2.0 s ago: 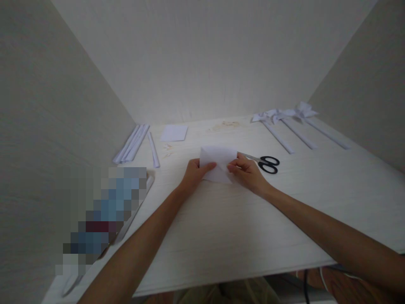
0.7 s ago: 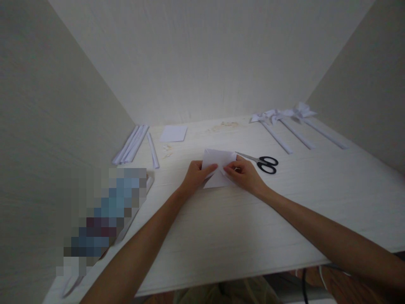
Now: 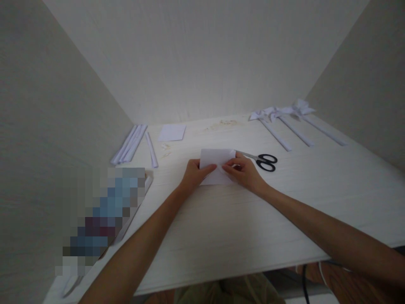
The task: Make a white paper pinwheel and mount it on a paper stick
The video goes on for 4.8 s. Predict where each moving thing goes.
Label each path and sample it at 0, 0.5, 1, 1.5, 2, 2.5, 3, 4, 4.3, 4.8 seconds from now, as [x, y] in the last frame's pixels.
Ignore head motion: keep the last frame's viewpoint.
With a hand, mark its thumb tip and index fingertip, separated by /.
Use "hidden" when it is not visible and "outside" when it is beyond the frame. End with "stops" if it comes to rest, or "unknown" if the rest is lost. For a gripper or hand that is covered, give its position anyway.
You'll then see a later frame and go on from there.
white paper square with diagonal cuts (pinwheel head): [218, 166] [217, 163] [220, 164] [220, 176] [223, 181] stops
left hand: [217, 166]/[213, 172] [218, 163]/[217, 164] [222, 165]/[220, 164] [215, 165]/[212, 172] [223, 178]/[219, 182] [223, 175]/[220, 180] [224, 180]/[219, 181] stops
right hand: [223, 167]/[225, 171] [221, 169]/[220, 166] [225, 163]/[224, 165] [223, 175]/[222, 175] [224, 179]/[223, 178] [225, 180]/[225, 179] [225, 181]/[224, 179] [226, 182]/[226, 172] [223, 176]/[226, 176] [222, 173]/[225, 176]

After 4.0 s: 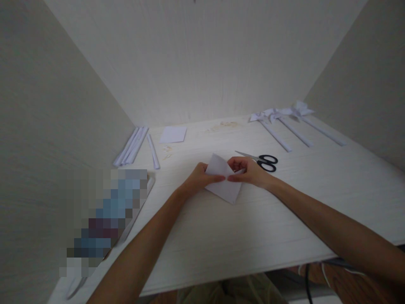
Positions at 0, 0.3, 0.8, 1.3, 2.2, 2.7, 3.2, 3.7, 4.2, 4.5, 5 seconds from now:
white paper square with diagonal cuts (pinwheel head): [225, 180] [225, 180] [225, 179] [225, 177] [217, 165] [217, 166] [215, 165] [220, 167] [221, 168] stops
left hand: [225, 180]/[222, 178] [226, 178]/[223, 178] [226, 181]/[222, 180] [224, 176]/[222, 176] [217, 164]/[216, 164] [217, 164]/[216, 165] [216, 163]/[215, 164] [220, 168]/[217, 170] [222, 169]/[219, 171] stops
right hand: [228, 182]/[228, 172] [224, 176]/[228, 176] [224, 173]/[226, 177] [227, 167]/[227, 168] [231, 164]/[224, 155] [225, 172]/[217, 155] [231, 170]/[229, 168] [225, 167]/[227, 170] [224, 167]/[227, 171] [224, 167]/[230, 169] [226, 167]/[233, 159]

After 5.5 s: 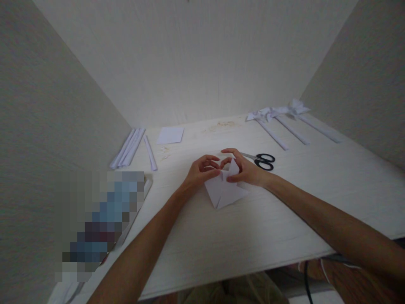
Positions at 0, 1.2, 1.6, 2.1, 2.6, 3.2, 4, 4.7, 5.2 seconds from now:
white paper square with diagonal cuts (pinwheel head): [224, 182] [213, 163] [215, 162] [217, 162] [218, 162] [219, 163] [220, 166] [225, 182] [223, 173]
left hand: [221, 172]/[218, 161] [212, 161]/[202, 153] [215, 162]/[205, 153] [217, 163]/[208, 154] [220, 164]/[211, 155] [220, 165]/[212, 156] [222, 166]/[213, 155] [223, 180]/[221, 156] [221, 172]/[213, 152]
right hand: [227, 182]/[223, 153] [224, 175]/[223, 170] [222, 165]/[222, 169] [221, 164]/[225, 170] [222, 164]/[227, 168] [222, 165]/[225, 167] [224, 165]/[231, 156] [228, 183]/[221, 158] [225, 173]/[228, 145]

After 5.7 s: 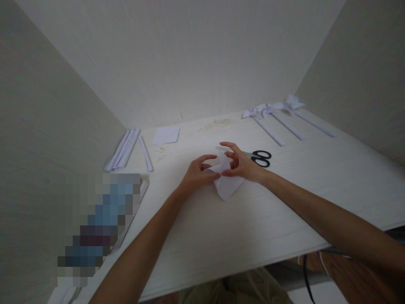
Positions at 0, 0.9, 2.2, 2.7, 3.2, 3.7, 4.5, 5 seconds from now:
white paper square with diagonal cuts (pinwheel head): [223, 176] [209, 160] [213, 162] [215, 163] [216, 163] [215, 163] [214, 162] [210, 159]
left hand: [222, 176]/[217, 158] [205, 161]/[194, 149] [212, 163]/[204, 151] [215, 166]/[207, 152] [216, 166]/[208, 153] [216, 166]/[209, 154] [212, 164]/[206, 154] [210, 162]/[201, 153]
right hand: [223, 174]/[220, 144] [225, 161]/[225, 155] [218, 165]/[221, 165] [217, 164]/[222, 167] [218, 165]/[224, 165] [218, 165]/[224, 165] [218, 163]/[220, 162] [219, 161]/[213, 156]

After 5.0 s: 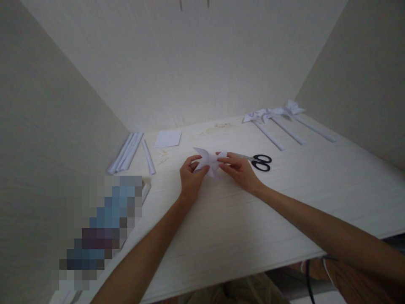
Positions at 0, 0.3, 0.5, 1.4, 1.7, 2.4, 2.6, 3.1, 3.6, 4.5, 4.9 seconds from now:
white paper square with diagonal cuts (pinwheel head): [211, 163] [211, 163] [211, 163] [207, 163] [206, 162] [208, 177] [215, 190] [215, 202] [214, 201] [205, 168] [207, 159]
short wooden toothpick piece: hidden hidden hidden hidden hidden hidden hidden hidden [162, 166] [229, 150] [222, 161]
left hand: [211, 166]/[202, 157] [210, 166]/[202, 158] [211, 166]/[202, 158] [206, 165]/[198, 157] [205, 166]/[198, 158] [206, 180]/[201, 169] [212, 195]/[210, 177] [208, 206]/[214, 186] [207, 203]/[213, 184] [204, 170]/[197, 161] [207, 160]/[199, 154]
right hand: [220, 165]/[214, 160] [221, 165]/[214, 160] [220, 166]/[214, 161] [232, 156]/[232, 157] [228, 162]/[230, 165] [227, 165]/[227, 167] [221, 165]/[222, 167] [167, 155]/[168, 156] [164, 165]/[164, 165] [230, 150]/[231, 146] [224, 163]/[223, 166]

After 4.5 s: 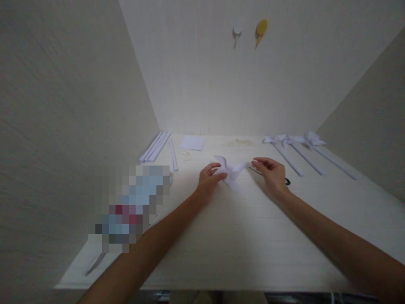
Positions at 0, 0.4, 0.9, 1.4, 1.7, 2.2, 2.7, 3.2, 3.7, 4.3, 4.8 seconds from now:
white paper square with diagonal cuts (pinwheel head): [228, 173] [231, 166] [236, 169] [238, 169] stops
short wooden toothpick piece: [251, 163] [245, 171] [244, 174] [243, 174] stops
left hand: [229, 175]/[221, 166] [231, 167]/[223, 161] [235, 170]/[228, 163] [238, 172]/[231, 164] [237, 173]/[230, 165] [237, 174]/[231, 165] [237, 175]/[232, 166] [237, 176]/[234, 168] [237, 176]/[234, 168] [239, 178]/[236, 169] [237, 176]/[233, 168]
right hand: [253, 163]/[254, 160] [247, 173]/[246, 175] [247, 175]/[246, 177] [246, 176]/[245, 178] [246, 176]/[245, 178] [245, 178]/[246, 182] [244, 178]/[246, 183] [240, 178]/[245, 185] [242, 177]/[246, 185] [242, 181]/[239, 182] [245, 179]/[239, 178]

